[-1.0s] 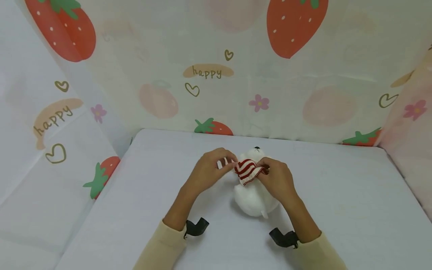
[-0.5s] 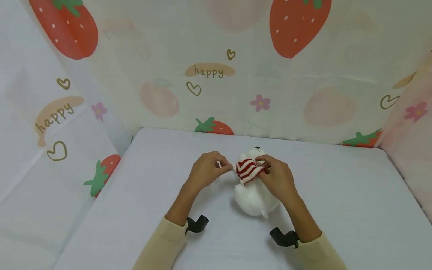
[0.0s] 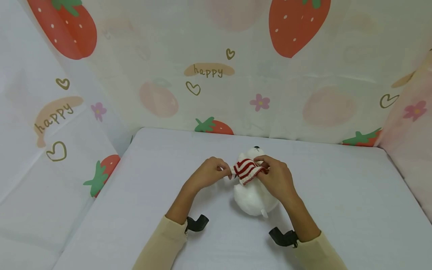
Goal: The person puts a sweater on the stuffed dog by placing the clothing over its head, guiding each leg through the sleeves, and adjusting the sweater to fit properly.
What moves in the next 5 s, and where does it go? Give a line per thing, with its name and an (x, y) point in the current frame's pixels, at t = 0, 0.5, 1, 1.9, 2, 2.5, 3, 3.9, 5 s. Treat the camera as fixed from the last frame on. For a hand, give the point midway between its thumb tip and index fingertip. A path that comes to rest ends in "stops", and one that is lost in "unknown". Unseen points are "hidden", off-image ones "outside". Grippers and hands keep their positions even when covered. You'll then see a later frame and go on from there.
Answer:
right hand: (250, 164) (250, 163) (247, 163) (244, 165) (247, 165) (246, 165) (240, 170) (248, 174) (241, 170)

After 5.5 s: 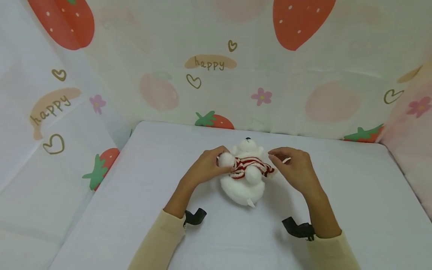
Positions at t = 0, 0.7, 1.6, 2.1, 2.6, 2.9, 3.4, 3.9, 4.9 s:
left hand: (229, 163) (244, 164) (241, 162) (240, 161) (240, 161) (243, 166) (237, 173) (239, 170) (243, 160)
right hand: (261, 156) (257, 158) (243, 166) (248, 164) (246, 159) (252, 156) (256, 152) (251, 155) (259, 150)

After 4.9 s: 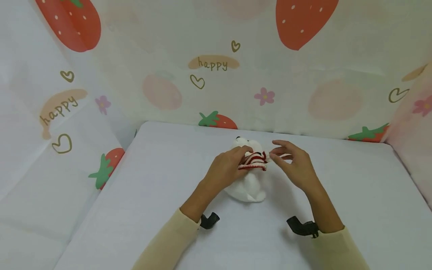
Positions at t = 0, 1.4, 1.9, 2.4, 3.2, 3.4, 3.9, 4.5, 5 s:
red and white striped sweater: (254, 161) (259, 166) (262, 167) (261, 168) (261, 169) (254, 167) stops
left hand: (247, 159) (251, 165) (254, 166) (254, 164) (255, 160) (239, 149) (238, 162) stops
right hand: (263, 149) (258, 163) (268, 161) (264, 163) (261, 165) (266, 164) (264, 165) (262, 168) (263, 171)

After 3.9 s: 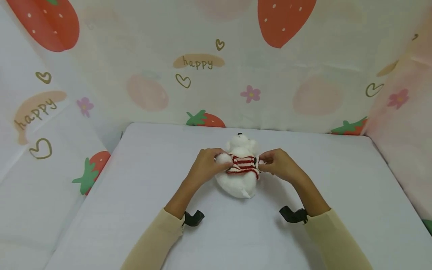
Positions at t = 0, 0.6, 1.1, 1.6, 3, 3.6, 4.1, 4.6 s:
white stuffed dog: (240, 167) (241, 167) (242, 167) (242, 166) (248, 165) (250, 165) (252, 166) (248, 166)
red and white striped sweater: (243, 165) (243, 164) (244, 165) (244, 163) (250, 163) (252, 165) (254, 163) (249, 160)
left hand: (227, 160) (226, 160) (228, 161) (228, 161) (226, 151) (232, 154) stops
right hand: (252, 162) (250, 165) (251, 167) (263, 157) (266, 152) (253, 154) stops

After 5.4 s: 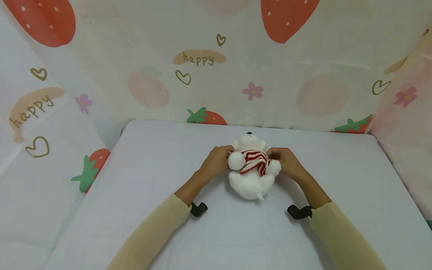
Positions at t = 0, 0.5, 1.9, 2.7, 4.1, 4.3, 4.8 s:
white stuffed dog: (252, 166) (250, 166) (248, 166) (246, 166) (253, 175) (255, 177) (252, 171)
red and white striped sweater: (254, 161) (252, 162) (249, 163) (246, 164) (238, 187) (237, 186) (236, 184)
left hand: (231, 157) (228, 168) (221, 172) (231, 159) (235, 159) (239, 160) (237, 154)
right hand: (259, 159) (270, 159) (267, 180) (253, 158) (259, 162) (256, 158) (256, 157)

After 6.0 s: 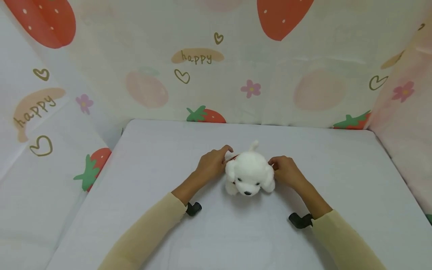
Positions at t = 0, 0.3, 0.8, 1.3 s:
left hand: (227, 157) (226, 157) (230, 168) (234, 177)
right hand: (262, 167) (262, 162) (257, 169) (257, 185)

